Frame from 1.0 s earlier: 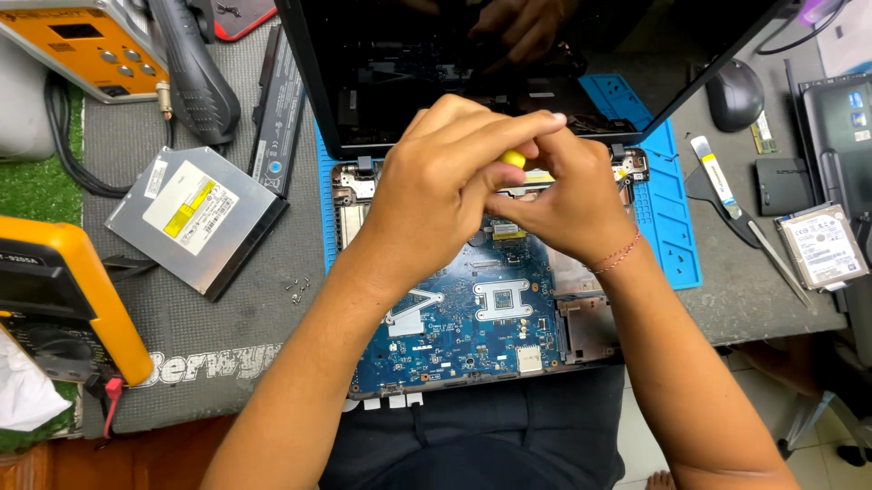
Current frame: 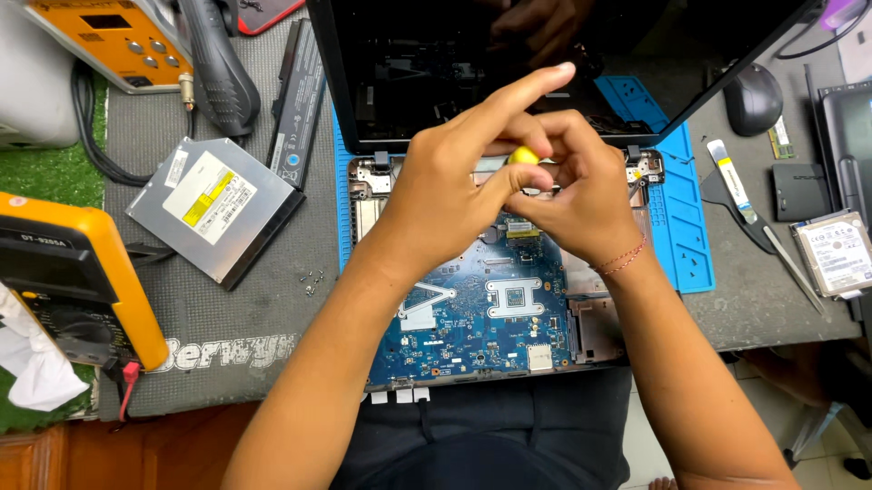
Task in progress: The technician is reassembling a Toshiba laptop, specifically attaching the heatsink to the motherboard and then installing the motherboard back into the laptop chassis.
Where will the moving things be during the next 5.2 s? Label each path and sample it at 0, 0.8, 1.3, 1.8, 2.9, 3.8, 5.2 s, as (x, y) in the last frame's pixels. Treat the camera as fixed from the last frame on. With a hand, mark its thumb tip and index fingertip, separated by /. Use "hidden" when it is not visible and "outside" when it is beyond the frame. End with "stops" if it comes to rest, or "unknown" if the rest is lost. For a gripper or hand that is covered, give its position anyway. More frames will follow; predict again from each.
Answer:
yellow and black screwdriver: (525, 159) (541, 171) (541, 167) (535, 155) (668, 192) (655, 251) (583, 311)
left hand: (535, 178)/(568, 72) (540, 160)/(594, 121) (572, 192)/(575, 95) (539, 171)/(581, 126) (520, 243)/(524, 213) (502, 294)/(495, 254) (374, 347)/(348, 349)
right hand: (501, 184)/(520, 155) (505, 190)/(521, 146) (516, 179)/(516, 175) (506, 178)/(526, 169) (649, 204)/(671, 162) (646, 267)/(667, 222) (577, 324)/(593, 289)

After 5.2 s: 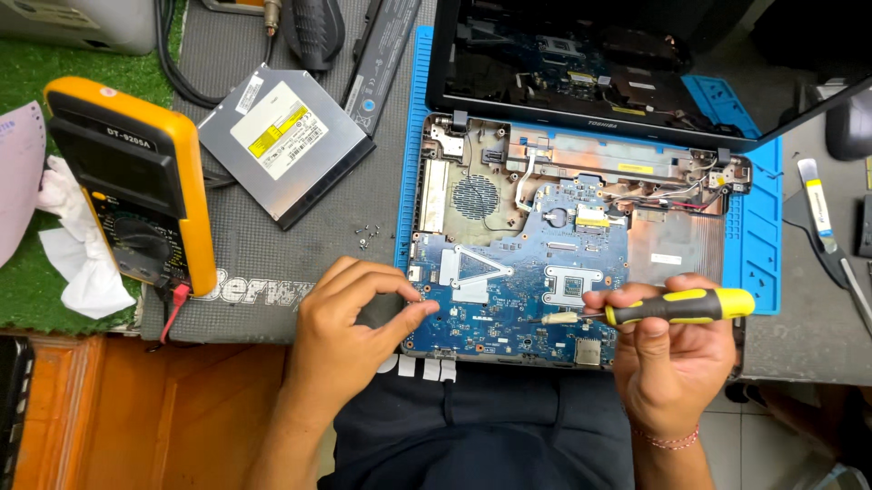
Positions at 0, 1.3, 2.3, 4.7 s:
yellow and black screwdriver: (661, 308) (677, 329) (744, 342) (686, 322)
left hand: (436, 307)/(411, 304) (565, 336)/(543, 324) (411, 259)/(412, 265) (345, 239)/(350, 239)
right hand: (654, 320)/(673, 287) (681, 341)/(680, 317) (747, 350)/(749, 332) (712, 342)/(725, 298)

